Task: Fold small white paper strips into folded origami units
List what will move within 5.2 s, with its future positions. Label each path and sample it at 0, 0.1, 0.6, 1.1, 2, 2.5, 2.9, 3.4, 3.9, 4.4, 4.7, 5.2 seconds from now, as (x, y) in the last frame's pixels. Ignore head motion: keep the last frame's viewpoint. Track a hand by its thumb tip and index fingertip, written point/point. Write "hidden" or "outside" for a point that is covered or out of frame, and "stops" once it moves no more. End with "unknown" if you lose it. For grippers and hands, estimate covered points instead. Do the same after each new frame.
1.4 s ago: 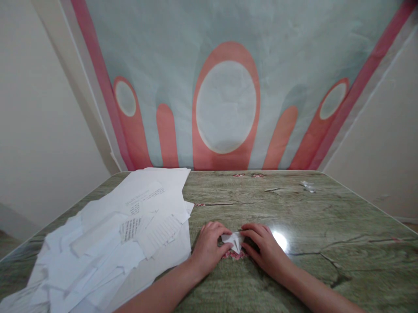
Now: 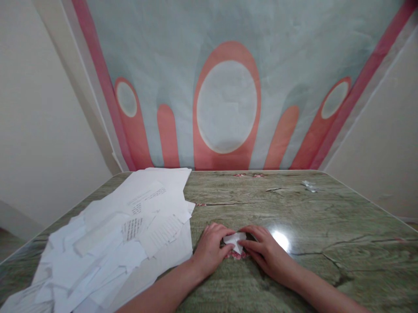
small folded white paper: (236, 241) (236, 241) (236, 242) (237, 242) (236, 242) (236, 242) (237, 243) (238, 245) (240, 250) (240, 255) (239, 244) (239, 247)
left hand: (234, 247)/(237, 236) (234, 247)/(237, 236) (233, 246)/(237, 240) (235, 247)/(238, 244) (239, 260)/(234, 243) (234, 260)/(227, 247) (234, 250)/(228, 248) (233, 247)/(230, 245) (236, 254)/(233, 242) (237, 253)/(234, 249) (236, 246)/(237, 240) (233, 251)/(236, 251)
right hand: (247, 248)/(238, 245) (247, 250)/(237, 245) (246, 251)/(235, 244) (246, 253)/(236, 249) (243, 256)/(238, 246) (247, 255)/(244, 244) (248, 241)/(248, 246) (248, 247)/(246, 241) (250, 252)/(247, 244) (247, 250)/(249, 252) (251, 245)/(250, 249) (249, 252)/(247, 256)

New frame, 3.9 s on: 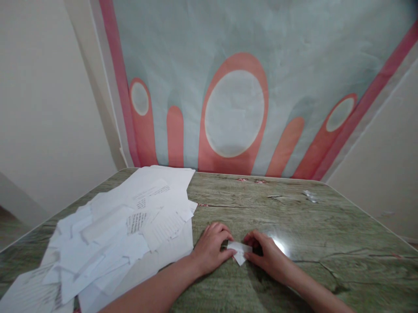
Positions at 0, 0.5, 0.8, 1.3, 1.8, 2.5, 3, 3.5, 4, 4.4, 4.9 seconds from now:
left hand: (235, 255)/(233, 243) (236, 253)/(233, 249) (236, 247)/(237, 241) (232, 251)/(235, 252) (238, 256)/(235, 255) (234, 249)/(231, 250) (234, 249)/(231, 249) (234, 251)/(236, 242) (243, 258)/(245, 254) (241, 255)/(242, 253) (236, 254)/(236, 253)
right hand: (248, 254)/(246, 247) (246, 252)/(248, 254) (251, 247)/(249, 251) (248, 253)/(245, 257) (247, 254)/(245, 257) (246, 249)/(252, 254) (246, 248)/(252, 253) (246, 247)/(249, 247) (247, 247)/(248, 246) (248, 256)/(240, 252) (248, 254)/(245, 254)

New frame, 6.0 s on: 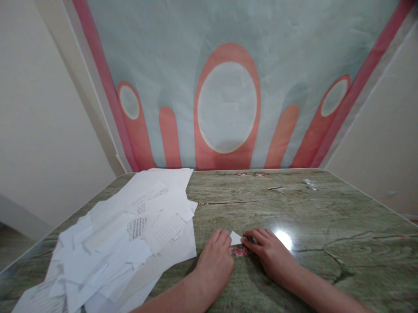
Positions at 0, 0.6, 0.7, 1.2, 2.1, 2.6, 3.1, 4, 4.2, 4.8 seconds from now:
small folded white paper: (236, 239) (234, 238) (234, 238) (236, 240) (244, 233) (243, 232) (245, 234) (244, 231) (247, 227) (248, 226)
left hand: (231, 254)/(230, 252) (232, 243)/(230, 235) (234, 243)/(229, 234) (234, 243)/(230, 239) (243, 236)/(242, 236) (244, 238)/(241, 241) (244, 239)/(242, 242) (241, 235)/(240, 229) (239, 232)/(238, 230) (238, 229)/(240, 227)
right hand: (250, 247)/(240, 243) (252, 250)/(240, 243) (253, 250)/(240, 243) (251, 245)/(242, 236) (255, 234)/(250, 227) (256, 236)/(250, 234) (255, 238)/(250, 235) (256, 232)/(255, 238) stops

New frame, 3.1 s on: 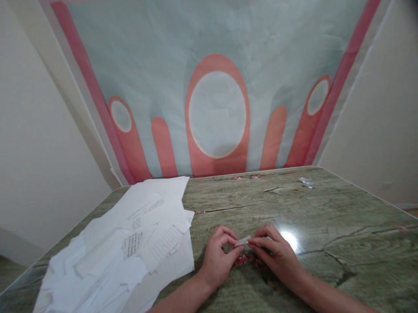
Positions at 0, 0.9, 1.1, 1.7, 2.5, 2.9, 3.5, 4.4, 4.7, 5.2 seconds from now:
small folded white paper: (242, 242) (242, 239) (244, 234) (245, 233) (244, 235) (245, 235) (244, 243) (242, 245) stops
left hand: (242, 247)/(240, 251) (238, 244)/(237, 237) (236, 241)/(235, 239) (235, 238)/(237, 235) (235, 237)/(236, 238) (236, 239)/(238, 240) (244, 248)/(245, 249) (243, 249)/(241, 256) stops
right hand: (253, 245)/(248, 243) (254, 239)/(253, 246) (254, 236)/(254, 243) (254, 236)/(252, 243) (255, 235)/(251, 228) (254, 237)/(250, 228) (253, 246)/(248, 239) (251, 241)/(251, 259) (250, 244)/(252, 261) (251, 248)/(254, 257)

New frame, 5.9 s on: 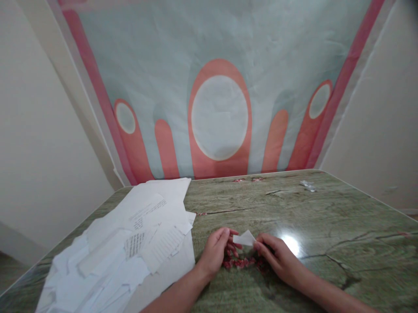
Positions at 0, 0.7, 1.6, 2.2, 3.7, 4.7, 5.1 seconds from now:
small folded white paper: (245, 239) (245, 241) (246, 242) (246, 241) (246, 237) (247, 249) (247, 247)
left hand: (232, 230)/(239, 237) (237, 235)/(246, 260) (241, 241)/(241, 257) (239, 241)/(237, 256) (240, 238)/(239, 246) (246, 260)/(252, 244) (247, 259)/(250, 244)
right hand: (255, 244)/(261, 257) (254, 246)/(257, 259) (255, 246)/(261, 259) (254, 246)/(262, 258) (255, 243)/(257, 251) (251, 254)/(259, 265) (250, 253)/(249, 253)

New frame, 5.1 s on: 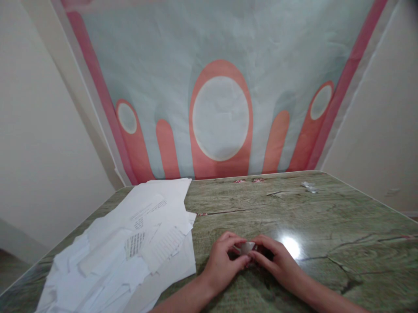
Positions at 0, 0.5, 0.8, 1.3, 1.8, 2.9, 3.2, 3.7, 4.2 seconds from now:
left hand: (248, 260)/(250, 245) (245, 257)/(252, 241) (244, 259)/(252, 239) (247, 263)/(257, 244) (242, 256)/(249, 243) (255, 285)/(248, 245) (256, 283)/(249, 245) (259, 289)/(253, 254) (257, 291)/(250, 254)
right hand: (251, 254)/(250, 254) (252, 254)/(246, 251) (252, 254)/(245, 245) (257, 255)/(247, 248) (251, 252)/(248, 249) (253, 260)/(247, 254) (253, 262)/(247, 253) (253, 259)/(247, 254) (250, 255)/(241, 246)

